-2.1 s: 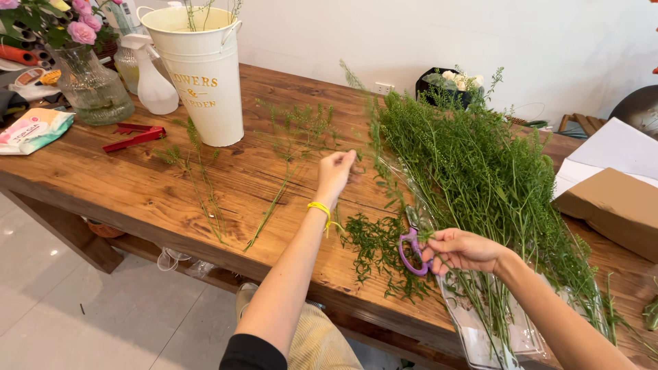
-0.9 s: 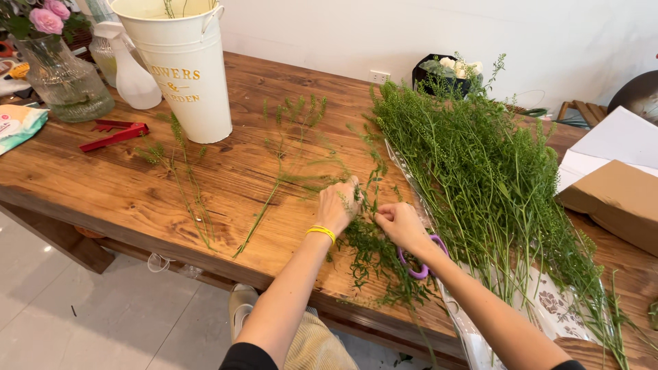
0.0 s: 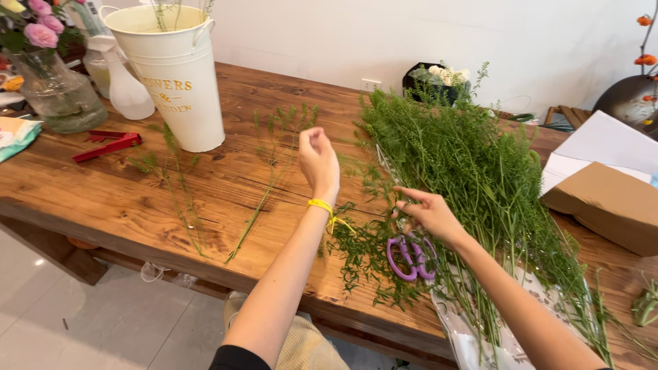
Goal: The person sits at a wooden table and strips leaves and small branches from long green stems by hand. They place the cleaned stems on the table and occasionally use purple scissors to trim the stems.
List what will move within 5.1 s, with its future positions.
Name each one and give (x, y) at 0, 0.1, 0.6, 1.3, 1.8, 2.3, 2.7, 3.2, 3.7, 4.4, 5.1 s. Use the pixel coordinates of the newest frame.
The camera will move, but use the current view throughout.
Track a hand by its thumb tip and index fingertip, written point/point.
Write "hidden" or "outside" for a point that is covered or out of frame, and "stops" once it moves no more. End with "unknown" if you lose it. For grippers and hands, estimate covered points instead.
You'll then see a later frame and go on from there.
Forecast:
long green leafy stem: (396, 206) (387, 209) (365, 219) (356, 211) (368, 226) (361, 231) (353, 238) (356, 217) (354, 215) (358, 224) (362, 222)
left hand: (323, 136)/(323, 130) (324, 129)/(322, 125) (320, 152)/(334, 155) (337, 159)/(346, 169) (313, 162)/(325, 170) (328, 169)/(338, 160) (339, 161)/(337, 160) (356, 153)/(357, 154) (347, 154)/(350, 160) (301, 162)/(316, 176) (356, 177)/(352, 180)
right hand: (400, 208)/(399, 189) (387, 216)/(385, 195) (368, 234)/(365, 222) (342, 186)/(335, 194) (371, 233)/(368, 231) (351, 242)/(352, 238) (341, 252)/(342, 246) (355, 161)/(347, 159) (343, 169)/(337, 171) (351, 203)/(348, 196) (364, 198)/(365, 191)

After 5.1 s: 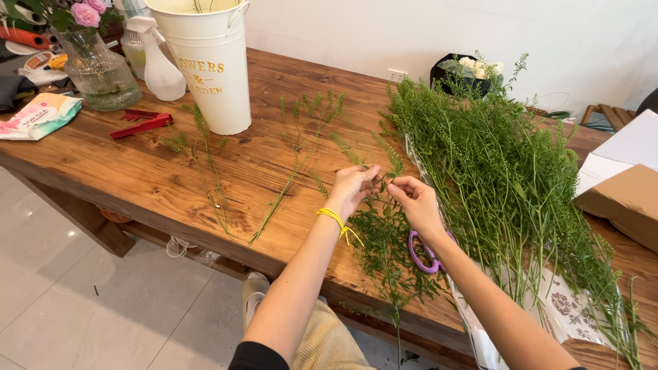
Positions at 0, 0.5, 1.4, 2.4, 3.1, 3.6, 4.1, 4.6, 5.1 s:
purple scissors: (424, 247) (424, 247) (436, 220) (418, 223) (447, 241) (455, 251) stops
long green leafy stem: (385, 211) (384, 217) (383, 224) (385, 230) (397, 228) (415, 205) (388, 211) (391, 208) (396, 210)
left hand: (381, 165)/(376, 168) (376, 172)/(370, 175) (367, 176)/(361, 179) (369, 176)/(329, 176) (400, 197)/(404, 197) (407, 211)/(417, 200) (397, 152)/(397, 159) (402, 147)/(404, 148) (413, 152)/(408, 156)
right hand: (389, 186)/(390, 179) (433, 182)/(434, 188) (422, 205)/(406, 225) (403, 208)/(400, 225) (437, 238)/(451, 228) (438, 156)/(418, 156) (391, 186)/(376, 191) (403, 172)/(396, 171) (401, 172)/(395, 176)

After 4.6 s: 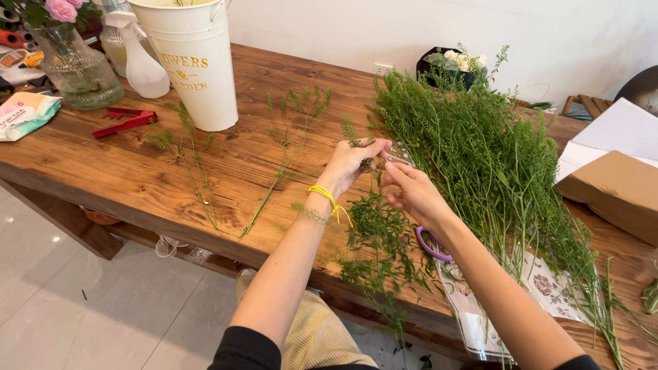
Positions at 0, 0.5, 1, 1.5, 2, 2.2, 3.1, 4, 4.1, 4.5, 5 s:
long green leafy stem: (378, 200) (382, 202) (386, 203) (378, 197) (379, 201) (380, 205) (380, 211) (371, 205) (374, 206) (361, 218) (385, 196)
left hand: (387, 140)/(389, 140) (398, 145)/(394, 149) (397, 149)/(380, 150) (391, 152)/(381, 159) (387, 139)/(383, 149) (401, 157)/(393, 170) (376, 151)/(384, 162) (356, 128)/(367, 138) (362, 126)/(373, 136) (362, 148)/(369, 156) (386, 150)/(381, 161)
right hand: (389, 165)/(382, 164) (387, 164)/(381, 169) (396, 179)/(388, 183) (384, 167)/(380, 176) (385, 176)/(382, 183) (389, 172)/(385, 181) (380, 202)/(382, 218) (383, 177)/(381, 182) (373, 198)/(369, 198) (356, 215)/(349, 216) (357, 184)/(358, 180)

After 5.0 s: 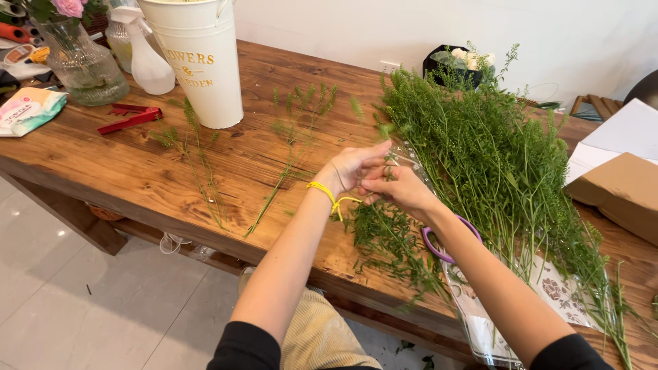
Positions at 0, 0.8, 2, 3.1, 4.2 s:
long green leafy stem: (389, 195) (384, 192) (404, 185) (380, 196) (407, 201)
left hand: (390, 149)/(385, 161) (378, 140)/(374, 149) (382, 129)/(378, 130) (354, 130)/(358, 138) (389, 162)/(379, 165)
right hand: (361, 183)/(362, 179) (377, 177)/(377, 182) (406, 165)/(402, 173) (379, 184)/(378, 163) (411, 181)/(399, 182)

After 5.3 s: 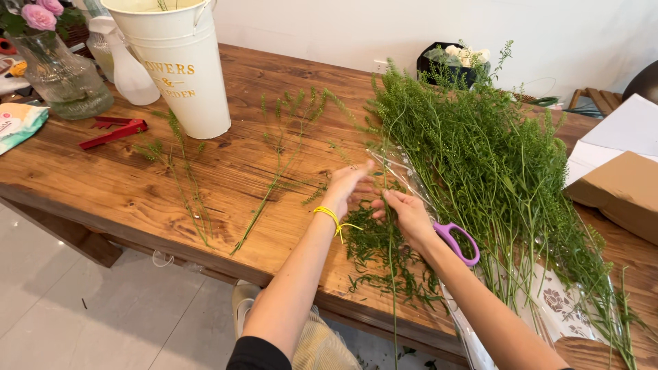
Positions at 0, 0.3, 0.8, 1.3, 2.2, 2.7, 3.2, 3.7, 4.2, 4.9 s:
long green leafy stem: (389, 206) (383, 199) (385, 205) (372, 204) (378, 207) (370, 199) (374, 210) (397, 205) (392, 207) (387, 203)
left hand: (376, 160)/(369, 167) (380, 181)/(385, 177) (375, 175)/(378, 176) (338, 149)/(344, 158) (371, 174)/(361, 172) (374, 182)/(368, 182) (358, 169)/(352, 172) (371, 179)/(373, 202) (371, 184)/(371, 174) (379, 198)/(376, 178)
right hand: (387, 190)/(379, 191) (381, 195)/(373, 203) (390, 206)/(382, 216) (396, 224)/(393, 237) (369, 222)/(381, 210) (367, 193)/(367, 186) (373, 209)/(371, 202) (399, 193)/(397, 191) (394, 205)/(393, 199) (389, 190)/(386, 193)

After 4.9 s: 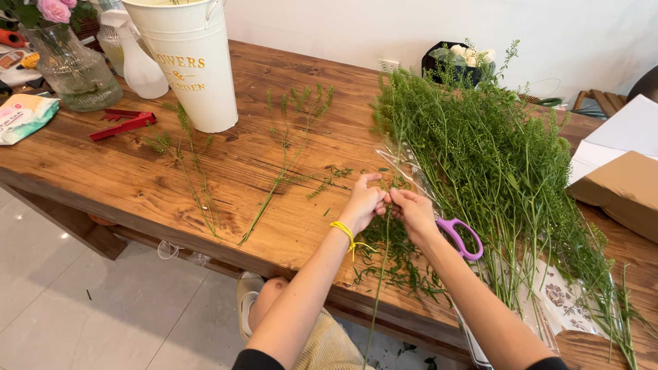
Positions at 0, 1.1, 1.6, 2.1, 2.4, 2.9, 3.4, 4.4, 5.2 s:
long green leafy stem: (391, 200) (377, 190) (383, 204) (376, 204) (379, 200) (379, 209) (388, 202) (397, 207) (391, 207)
left hand: (383, 195)/(380, 176) (376, 155)/(385, 168) (394, 190)/(390, 200) (381, 158)/(360, 165) (358, 152)/(363, 165) (352, 143)/(354, 159) (344, 149)/(340, 149) (316, 150)/(320, 152) (320, 126)/(321, 126)
right hand: (393, 188)/(390, 191) (405, 194)/(398, 196) (384, 202)/(377, 209) (376, 209)/(372, 205) (378, 210)/(373, 214) (384, 223)/(381, 221) (390, 209)/(382, 206) (402, 214)/(396, 214) (405, 216)/(396, 210)

